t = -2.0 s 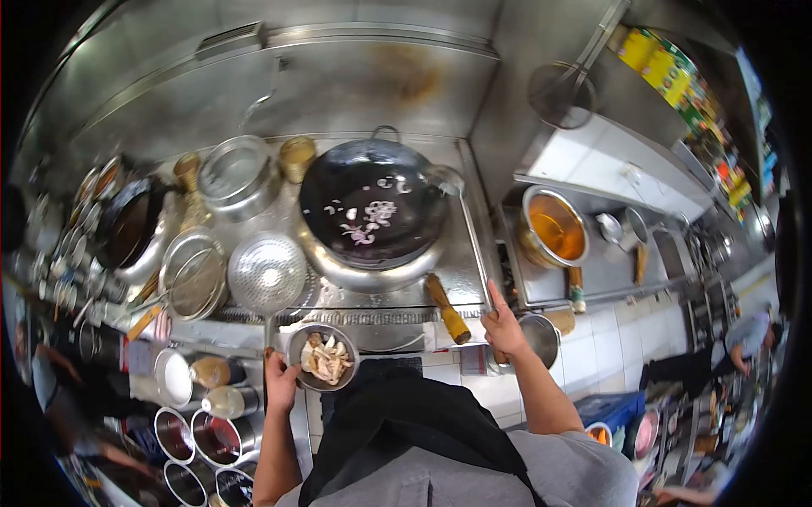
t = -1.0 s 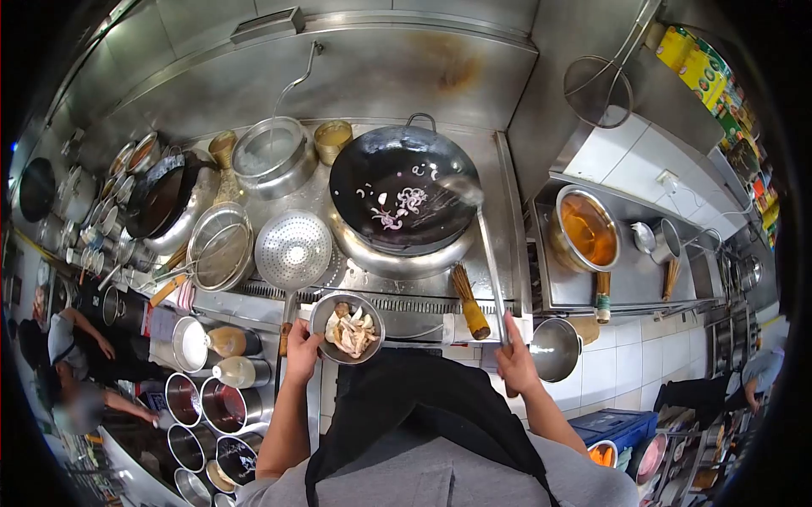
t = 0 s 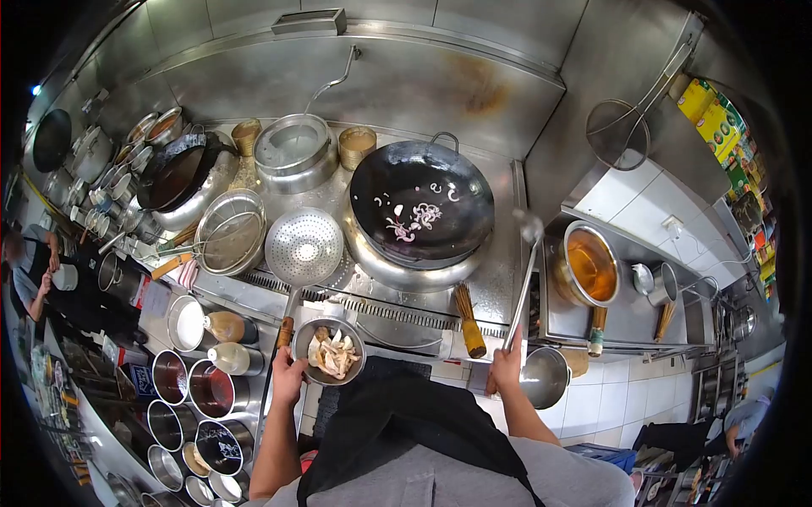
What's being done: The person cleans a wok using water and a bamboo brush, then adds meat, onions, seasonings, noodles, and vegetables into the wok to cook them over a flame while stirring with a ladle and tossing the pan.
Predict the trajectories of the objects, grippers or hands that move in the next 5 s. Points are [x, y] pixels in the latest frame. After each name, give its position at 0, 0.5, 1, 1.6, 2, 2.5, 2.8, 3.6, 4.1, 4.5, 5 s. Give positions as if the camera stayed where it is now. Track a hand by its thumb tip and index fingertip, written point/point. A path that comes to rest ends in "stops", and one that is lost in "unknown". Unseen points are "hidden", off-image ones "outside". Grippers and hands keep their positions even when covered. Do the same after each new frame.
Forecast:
long steel ladle with wooden grip: [525, 279] [441, 248] [479, 234] [446, 237] [421, 240] [417, 241] [422, 266] [464, 248] [507, 236] [500, 241] [369, 229]
small steel bowl: [330, 351] [331, 344] [315, 353] [328, 340] [321, 326] [321, 308] [299, 300] [385, 196] [417, 157] [406, 193] [225, 315]
pale meat slices: [332, 354] [337, 343] [321, 354] [337, 344] [347, 340] [355, 324] [329, 324] [360, 210] [415, 221] stops
left hand: [305, 360]/[298, 360] [307, 351]/[300, 349] [293, 363]/[287, 362] [308, 348]/[302, 346] [309, 334]/[301, 332] [313, 313]/[307, 317] [288, 312]/[284, 316] [358, 205]/[352, 211] [394, 177]/[394, 172] [382, 214]/[375, 215] [235, 338]/[233, 341]
right hand: [500, 352]/[522, 325] [454, 312]/[459, 275] [476, 298]/[488, 263] [462, 303]/[466, 267] [440, 300]/[442, 263] [440, 320]/[446, 279] [455, 361]/[458, 319] [499, 312]/[492, 280] [538, 313]/[538, 279] [533, 315]/[532, 282] [448, 336]/[434, 302]

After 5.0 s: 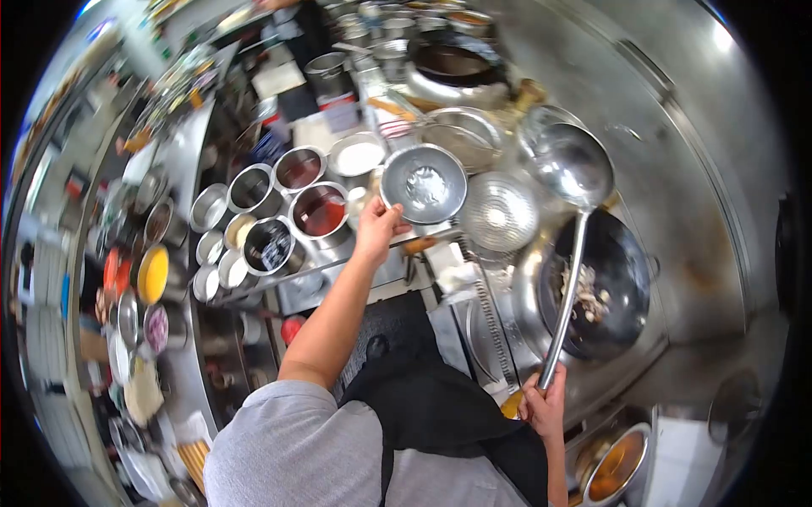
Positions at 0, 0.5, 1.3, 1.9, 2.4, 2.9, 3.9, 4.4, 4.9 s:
long steel ladle with wooden grip: [575, 260] [345, 245] [338, 216] [625, 341] outside outside outside [537, 476] [588, 341]
small steel bowl: [424, 184] [209, 316] [173, 389] stops
left hand: [400, 205]/[396, 205] [205, 336]/[201, 330] [269, 315]/[274, 316] [358, 311]/[359, 308] [359, 321]/[362, 321] [430, 375]/[433, 371] [416, 378]/[420, 380] [392, 323]/[396, 326] [407, 295]/[412, 298]
right hand: [527, 388]/[547, 357] [379, 318]/[383, 276] [372, 296]/[376, 260] [538, 388]/[585, 379] outside [419, 504]/outside outside outside [545, 381]/[565, 372]

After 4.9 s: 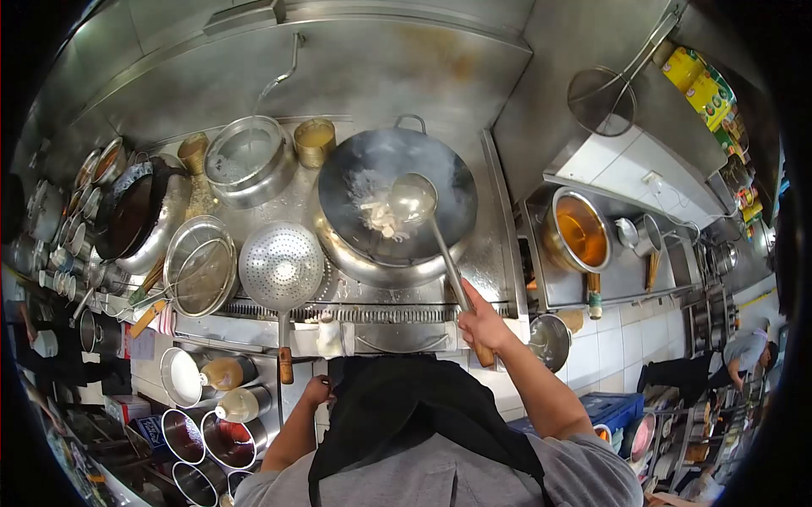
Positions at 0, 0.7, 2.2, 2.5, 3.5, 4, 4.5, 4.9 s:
long steel ladle with wooden grip: [444, 251] [545, 323] [575, 394] [537, 316] [357, 283] [260, 483] outside [225, 500]
left hand: [329, 387]/[335, 383] [339, 384]/[344, 381] [356, 391]/[360, 388] [345, 395]/[345, 390] [358, 501]/[355, 500] outside outside outside
right hand: [463, 314]/[463, 285] [528, 414]/[545, 385] [565, 449]/[573, 427] [541, 398]/[549, 360] [445, 324]/[416, 312] [347, 480]/[328, 472] outside [275, 504]/[265, 496]

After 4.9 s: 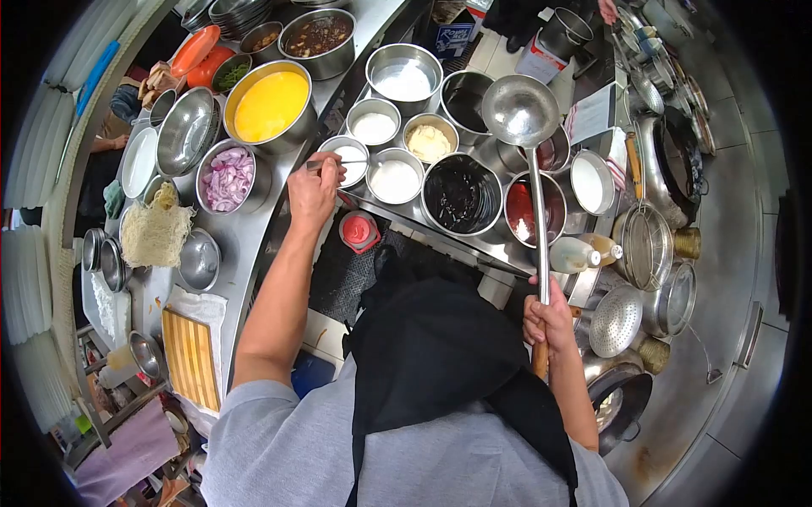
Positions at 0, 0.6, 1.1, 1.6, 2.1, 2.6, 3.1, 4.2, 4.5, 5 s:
long steel ladle with wooden grip: [538, 209] [534, 207] [521, 223] [512, 233] [521, 235] [529, 233] [530, 230] [523, 228] [513, 227] [525, 227]
small metal seasoning spoon: [349, 162] [359, 190] [346, 187] [353, 142] [367, 111] [373, 113] [372, 121] [350, 134] [373, 113] [386, 122]
left hand: [332, 157]/[339, 158] [340, 183]/[350, 187] [318, 179]/[329, 181] [340, 139]/[343, 141] [364, 101]/[363, 101] [370, 102]/[368, 105] [363, 115]/[365, 118] [324, 130]/[335, 131] [338, 105]/[350, 107] [397, 120]/[396, 127]
right hand: [534, 304]/[532, 280] [535, 301]/[533, 279] [533, 325]/[531, 299] [529, 348]/[530, 304] [527, 347]/[533, 303] [533, 344]/[537, 302] [536, 340]/[539, 297] [531, 334]/[536, 291] stops

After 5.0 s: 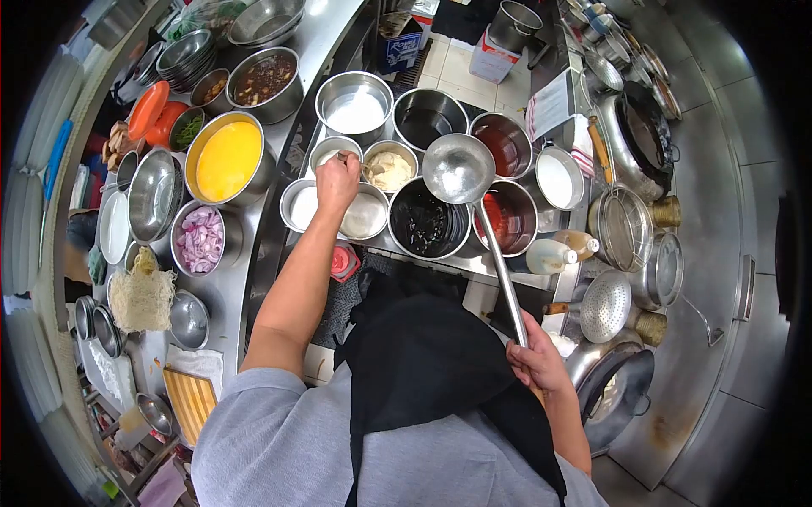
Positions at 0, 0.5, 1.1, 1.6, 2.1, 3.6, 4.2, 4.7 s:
long steel ladle with wooden grip: [494, 247] [499, 251] [495, 255] [484, 272] [468, 284] [619, 415] [598, 456] [593, 448]
small metal seasoning spoon: [343, 160] [355, 166] [366, 161] [311, 180] [320, 174] stops
left hand: [352, 156]/[353, 163] [342, 159]/[351, 162] [335, 155]/[348, 157] [297, 190]/[293, 183] [290, 204]/[277, 190] [343, 379]/[342, 386] [483, 339]/[484, 322] [380, 348]/[380, 352]
right hand: [510, 350]/[511, 306] [513, 352]/[514, 309] [511, 350]/[511, 306] [510, 376]/[513, 326] [491, 384]/[497, 332] [583, 480]/[597, 445] [575, 477]/[587, 463] [577, 463]/[589, 452]

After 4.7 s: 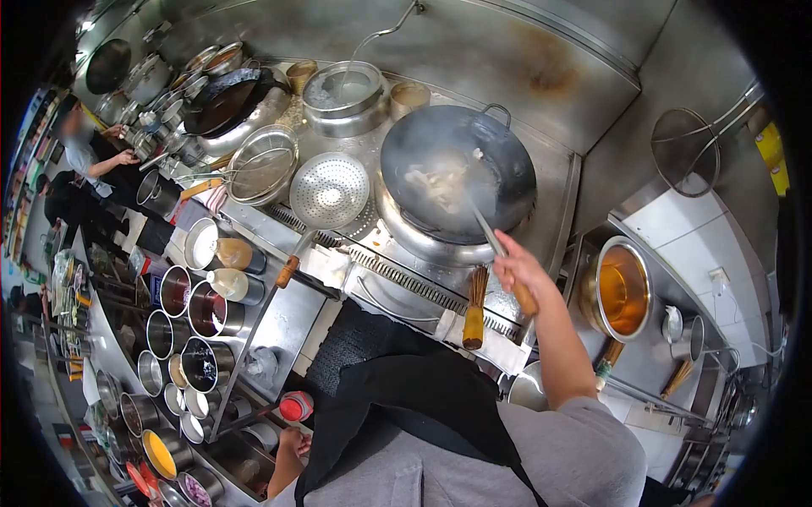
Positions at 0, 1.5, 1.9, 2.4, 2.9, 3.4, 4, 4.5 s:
long steel ladle with wooden grip: [485, 228] [528, 217] [337, 211] [162, 345] [155, 353] [138, 349] [145, 346] [146, 323]
left hand: [296, 428]/[302, 429] [419, 256]/[427, 228] [348, 338]/[352, 322] [283, 449]/[283, 445] [277, 427]/[279, 424] [279, 427]/[283, 424] [276, 425]/[276, 419] [287, 430]/[288, 423]
right hand: [496, 261]/[497, 232] [544, 297]/[544, 259] [384, 316]/[386, 262] [191, 359]/[181, 338] [174, 363]/[164, 344] [160, 363]/[151, 340] [166, 361]/[158, 339] [167, 346]/[168, 323]

